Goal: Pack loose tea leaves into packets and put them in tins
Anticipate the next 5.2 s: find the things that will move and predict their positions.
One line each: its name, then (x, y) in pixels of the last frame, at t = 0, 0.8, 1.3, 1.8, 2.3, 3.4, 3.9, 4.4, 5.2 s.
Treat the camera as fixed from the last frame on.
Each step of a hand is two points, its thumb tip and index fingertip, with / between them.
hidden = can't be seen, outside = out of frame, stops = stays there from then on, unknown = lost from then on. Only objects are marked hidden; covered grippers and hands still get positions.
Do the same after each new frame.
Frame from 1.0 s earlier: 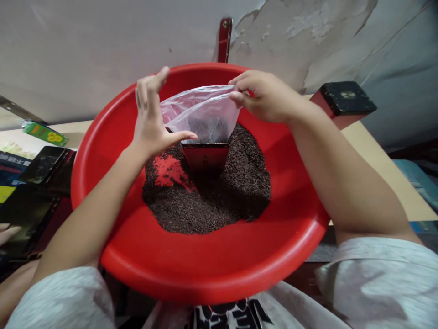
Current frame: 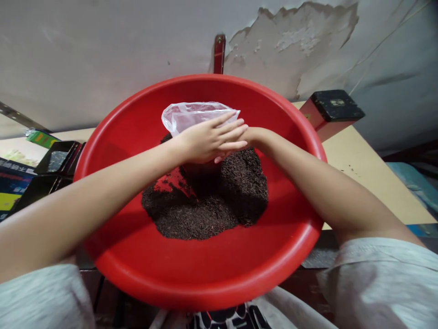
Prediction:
clear plastic liner bag: (195, 119) (198, 138) (194, 133) (194, 133) (196, 135) (195, 144) (194, 136) (195, 147) (202, 147)
left hand: (221, 154)/(244, 149) (206, 122)/(207, 122) (185, 147)/(191, 132) (194, 140)/(190, 135) (197, 133)/(186, 127) (191, 133)/(190, 130) (204, 140)/(191, 109) (192, 132)/(187, 125) (205, 164)/(201, 142)
right hand: (213, 158)/(204, 148) (219, 164)/(197, 130) (217, 165)/(198, 132) (205, 109)/(202, 117) (199, 110)/(191, 120) (197, 133)/(204, 133) (196, 124)/(200, 122) (200, 135)/(197, 138) (200, 145)/(207, 143)

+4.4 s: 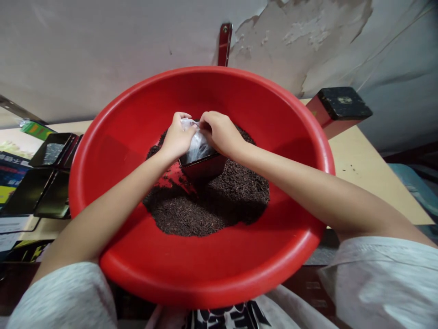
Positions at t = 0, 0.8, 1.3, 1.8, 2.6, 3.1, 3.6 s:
red rectangular tea tin: (205, 166) (209, 164) (207, 161) (206, 163) (208, 163) (212, 162) (209, 166)
clear plastic liner bag: (197, 143) (204, 143) (200, 142) (198, 141) (206, 145) (211, 137) (207, 139)
left hand: (195, 126)/(190, 119) (207, 160)/(204, 137) (202, 167)/(202, 139) (202, 162)/(198, 144) (206, 164)/(204, 134) (212, 161)/(209, 141) (199, 140)/(193, 130)
right hand: (204, 129)/(200, 132) (203, 140)/(210, 138) (211, 163)/(202, 140) unknown

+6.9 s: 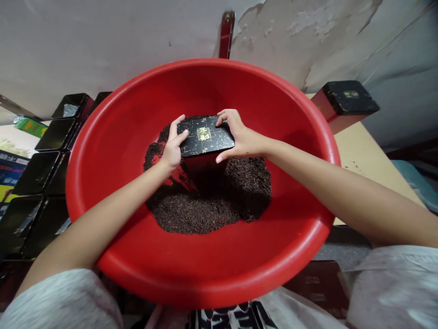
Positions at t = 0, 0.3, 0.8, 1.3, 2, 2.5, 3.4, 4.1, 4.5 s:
red rectangular tea tin: (206, 162) (207, 162) (210, 166) (210, 168) (207, 168) (208, 169) hidden (375, 180) (345, 145)
black tin lid with gold emblem: (205, 134) (205, 135) (210, 141) (210, 149) (207, 150) (208, 146) hidden (377, 152) (358, 123)
left hand: (189, 130)/(185, 116) (183, 123)/(188, 121) (188, 118)/(195, 128) (190, 125)/(193, 133) (212, 166)/(212, 124) (213, 175)/(206, 126) unknown
right hand: (217, 156)/(214, 126) (214, 115)/(215, 123) (215, 111)/(223, 127) (213, 120)/(215, 120) (209, 181)/(197, 131) (215, 175)/(202, 122) unknown

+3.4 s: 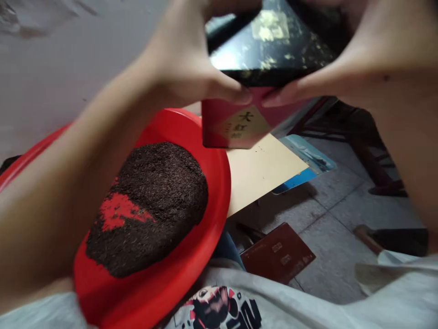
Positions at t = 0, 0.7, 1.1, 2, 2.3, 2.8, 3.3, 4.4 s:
red rectangular tea tin: (264, 105) (255, 162) (237, 144) stops
black tin lid with gold emblem: (272, 37) (262, 140) (246, 125) (245, 126) (241, 132) stops
left hand: (258, 87)/(247, 10) (248, 160)/(251, 145) (260, 214)/(249, 210) (217, 237)/(213, 237) (214, 241)/(211, 241) outside outside unknown
right hand: (289, 79)/(287, 8) (250, 156)/(271, 135) (235, 137)/(260, 124) (235, 137)/(259, 124) (237, 133)/(257, 121) (169, 245)/(165, 232) (137, 261)/(136, 247) outside

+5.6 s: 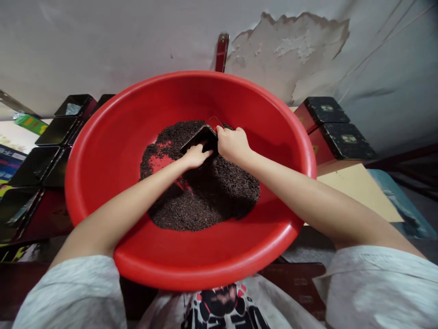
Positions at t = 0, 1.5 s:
red rectangular tea tin: (205, 140) (214, 142)
left hand: (213, 149)/(209, 141) (202, 147)/(209, 141)
right hand: (222, 137)/(219, 130) (227, 151)/(225, 146)

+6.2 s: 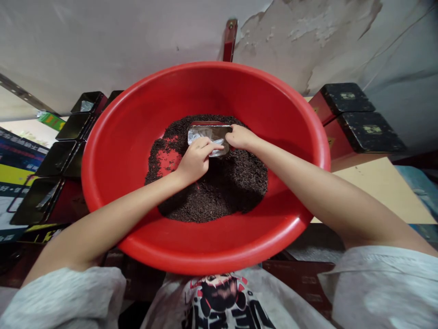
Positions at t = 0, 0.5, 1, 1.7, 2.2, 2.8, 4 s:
red rectangular tea tin: (211, 137) (208, 138) (211, 143) (214, 146) (211, 144) (211, 146) (206, 154)
clear plastic liner bag: (214, 147) (208, 151) (203, 138) (202, 147) (196, 146) (202, 140) (204, 151)
left hand: (205, 153)/(221, 152) (202, 153)/(200, 153) (195, 140)/(188, 156) (203, 137)/(197, 131) (181, 120)/(183, 136) (188, 122)/(188, 131) (190, 137)/(193, 141)
right hand: (227, 137)/(225, 137) (227, 135)/(218, 130) (221, 125)/(219, 124) (215, 128)/(216, 127) (204, 137)/(214, 123) (219, 117)/(222, 123) (224, 132)/(222, 141)

